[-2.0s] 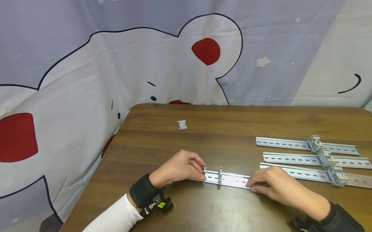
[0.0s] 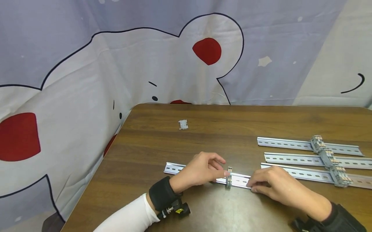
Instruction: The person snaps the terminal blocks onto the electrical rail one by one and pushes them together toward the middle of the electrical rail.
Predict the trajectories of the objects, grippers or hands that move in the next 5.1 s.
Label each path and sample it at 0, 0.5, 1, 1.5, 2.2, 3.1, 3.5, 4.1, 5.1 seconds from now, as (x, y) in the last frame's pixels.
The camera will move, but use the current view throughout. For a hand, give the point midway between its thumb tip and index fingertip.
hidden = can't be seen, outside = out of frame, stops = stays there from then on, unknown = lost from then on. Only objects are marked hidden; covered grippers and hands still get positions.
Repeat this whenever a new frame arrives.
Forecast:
small gray terminal block: (184, 124) (186, 125) (187, 126) (188, 130) hidden (180, 131) (173, 136) (166, 157) (168, 166)
left hand: (224, 167) (200, 128) (189, 126) (189, 131) (183, 134) (178, 129) (172, 132) (165, 153) (164, 159)

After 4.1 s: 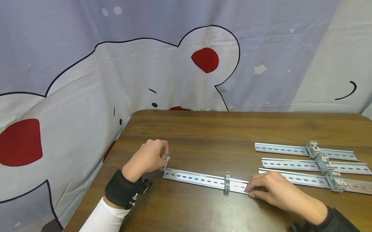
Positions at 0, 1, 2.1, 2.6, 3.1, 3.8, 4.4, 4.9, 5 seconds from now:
small gray terminal block: (166, 162) (167, 171) (166, 174) (167, 171) (167, 171) (180, 172) (203, 176) (219, 179) (220, 179)
left hand: (165, 158) (164, 164) (165, 159) (168, 166) (166, 167) (179, 169) (201, 173) (217, 176) (218, 176)

